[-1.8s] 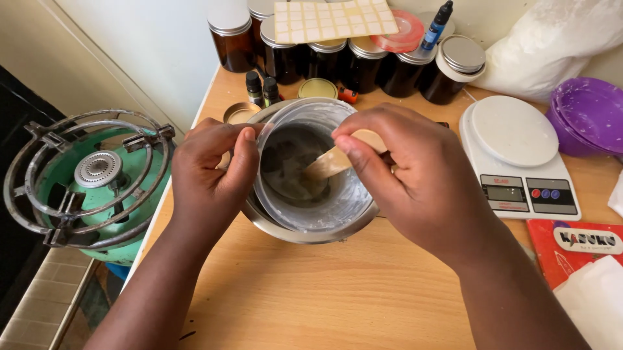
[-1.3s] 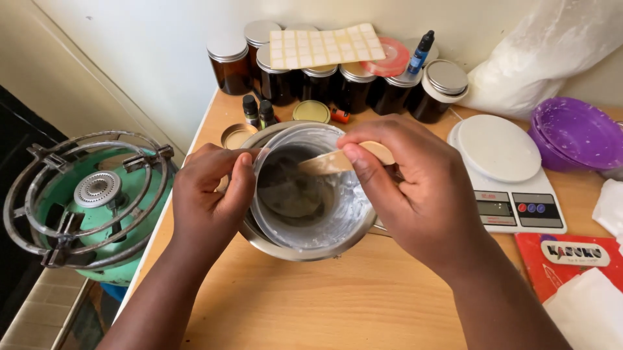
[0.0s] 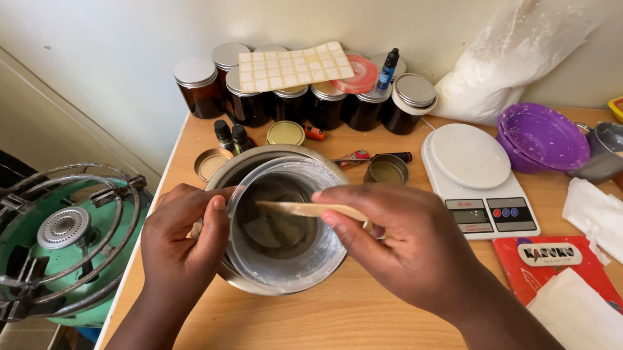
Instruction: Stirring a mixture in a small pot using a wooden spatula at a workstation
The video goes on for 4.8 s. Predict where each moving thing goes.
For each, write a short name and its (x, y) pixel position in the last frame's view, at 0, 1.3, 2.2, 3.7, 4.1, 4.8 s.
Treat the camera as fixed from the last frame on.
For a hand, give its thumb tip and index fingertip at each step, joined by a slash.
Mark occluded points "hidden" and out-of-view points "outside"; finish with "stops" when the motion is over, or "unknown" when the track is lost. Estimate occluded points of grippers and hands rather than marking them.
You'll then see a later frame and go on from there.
flat wooden spatula: (313, 210) (324, 213) (373, 205) (444, 244) (449, 234) (441, 235)
translucent plastic jug: (287, 225) (289, 220) (313, 210) (396, 239) (402, 247) (393, 241)
steel saucepan with long handle: (274, 222) (274, 222) (298, 226) (388, 246) stops
left hand: (220, 199)/(244, 193) (225, 202)/(245, 194) (249, 188)/(263, 182) (330, 218)/(344, 209) (336, 231)/(348, 219) (330, 224)/(344, 214)
right hand: (330, 219)/(319, 200) (330, 214)/(321, 199) (416, 271)/(420, 251) (440, 252)/(438, 232) (461, 235)/(446, 215) (454, 238)/(444, 225)

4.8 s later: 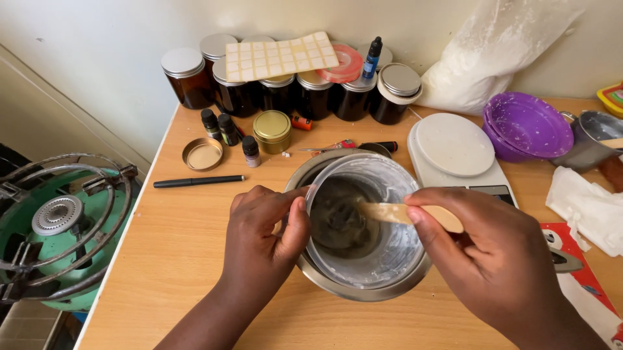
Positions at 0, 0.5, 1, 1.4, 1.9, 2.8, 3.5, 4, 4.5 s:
flat wooden spatula: (407, 214) (383, 234) (404, 216) (395, 226) (425, 207) (419, 210) (410, 213) (417, 210) (412, 208)
translucent plastic jug: (364, 222) (369, 230) (354, 207) (359, 217) (361, 216) stops
left hand: (303, 205)/(318, 196) (312, 212)/(324, 200) (291, 192)/(277, 233) (301, 205)/(291, 241) (304, 205)/(287, 247) stops
right hand: (418, 217)/(411, 204) (398, 236)/(389, 220) (419, 217)/(414, 199) (409, 218)/(400, 210) (444, 200)/(443, 187) (434, 209)/(429, 198) (425, 217)/(421, 205) (431, 211)/(428, 199) (425, 214)/(421, 196)

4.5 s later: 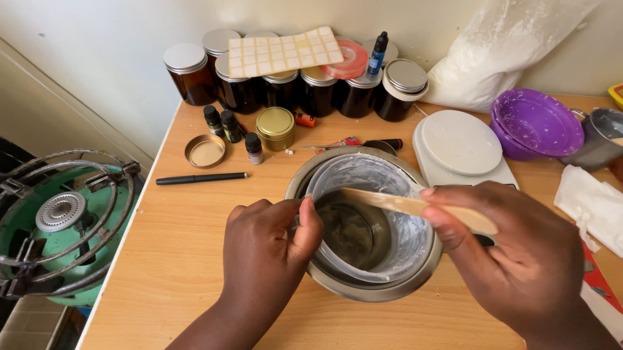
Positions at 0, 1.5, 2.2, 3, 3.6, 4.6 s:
flat wooden spatula: (419, 208) (408, 214) (391, 235) (413, 216) stops
translucent plastic jug: (369, 218) (375, 235) (373, 226) (361, 207) stops
left hand: (309, 206)/(288, 248) (325, 221)/(328, 212) (315, 213)/(319, 213) (296, 206)/(289, 245) (296, 203)/(288, 242) (295, 199)/(303, 173)
right hand: (432, 214)/(429, 196) (416, 221)/(410, 207) (399, 238)/(394, 224) (427, 219)/(424, 203) stops

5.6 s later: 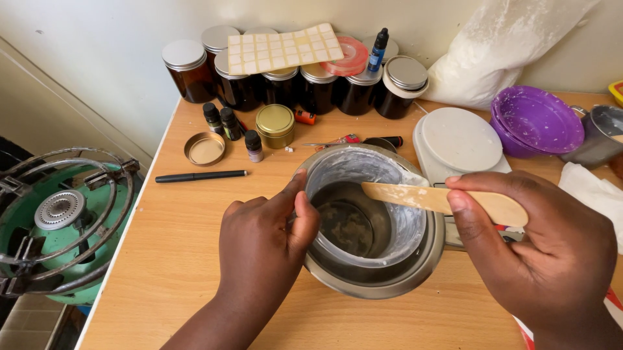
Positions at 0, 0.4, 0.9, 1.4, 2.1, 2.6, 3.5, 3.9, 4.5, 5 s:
flat wooden spatula: (442, 201) (493, 206) (472, 214) (490, 219) (488, 225) (504, 229) (432, 219) (463, 214) (430, 216) (445, 214)
right hand: (459, 190)/(459, 181) (542, 200)/(521, 179) (493, 215)/(494, 194) (513, 221)/(503, 200) (509, 223)/(503, 212) (540, 233)/(524, 213) (440, 229)/(436, 210) (481, 223)/(478, 205) (438, 226)/(428, 210) (457, 234)/(453, 210)

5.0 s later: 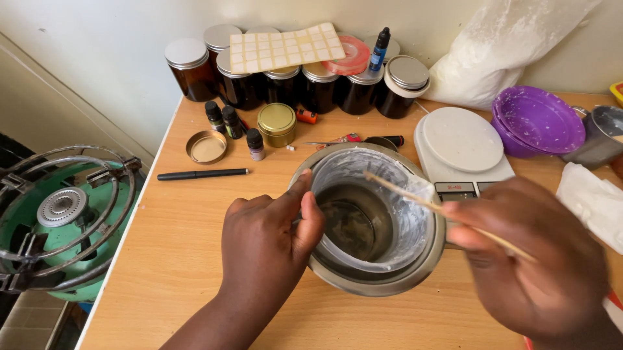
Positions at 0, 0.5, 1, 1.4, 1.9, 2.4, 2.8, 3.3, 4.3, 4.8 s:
flat wooden spatula: (446, 213) (473, 212) (462, 211) (451, 209) (426, 212) (421, 214) (431, 213) (428, 214) (489, 212) (504, 168)
right hand: (458, 233)/(454, 209) (498, 229)/(491, 206) (481, 229)/(477, 208) (464, 229)/(465, 206) (434, 229)/(430, 208) (428, 228)/(424, 208) (442, 229)/(436, 214) (446, 228)/(432, 220) (543, 237)/(520, 203) (607, 217)/(581, 202)

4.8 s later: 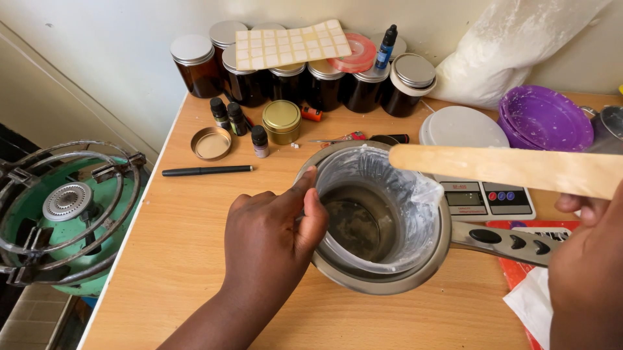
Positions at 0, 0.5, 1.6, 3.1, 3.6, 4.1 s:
flat wooden spatula: (511, 167) (523, 150) (520, 156) (520, 167) (499, 166) (500, 170)
translucent plastic jug: (377, 209) (378, 210) (378, 228) (381, 213) stops
left hand: (311, 197)/(315, 174) (315, 198)/(317, 175) (326, 208)/(335, 177) (319, 201)/(327, 172) stops
right hand: (616, 218)/(590, 203) outside/(611, 157) (593, 98)/(575, 112) (613, 199)/(592, 200) (622, 178)/(598, 148) (616, 180)/(589, 162)

